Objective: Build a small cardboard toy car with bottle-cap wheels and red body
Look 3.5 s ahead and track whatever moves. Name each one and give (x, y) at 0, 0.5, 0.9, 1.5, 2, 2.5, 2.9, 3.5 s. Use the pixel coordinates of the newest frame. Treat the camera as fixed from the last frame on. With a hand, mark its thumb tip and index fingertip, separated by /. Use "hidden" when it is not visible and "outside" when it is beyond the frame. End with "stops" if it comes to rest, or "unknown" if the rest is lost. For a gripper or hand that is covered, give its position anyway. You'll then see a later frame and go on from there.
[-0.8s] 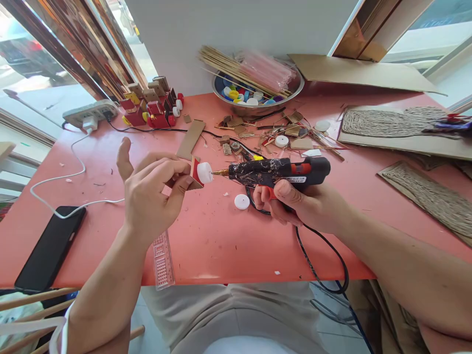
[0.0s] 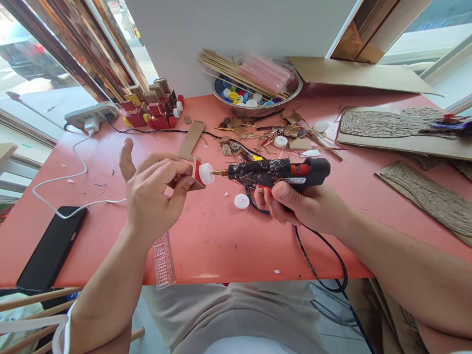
right hand: (272, 181)/(268, 206) (274, 182)/(268, 206) (278, 181)/(268, 206) (275, 181)/(264, 205) (276, 179)/(264, 205) (275, 185)/(267, 209) (277, 181)/(265, 206) (283, 177)/(268, 198)

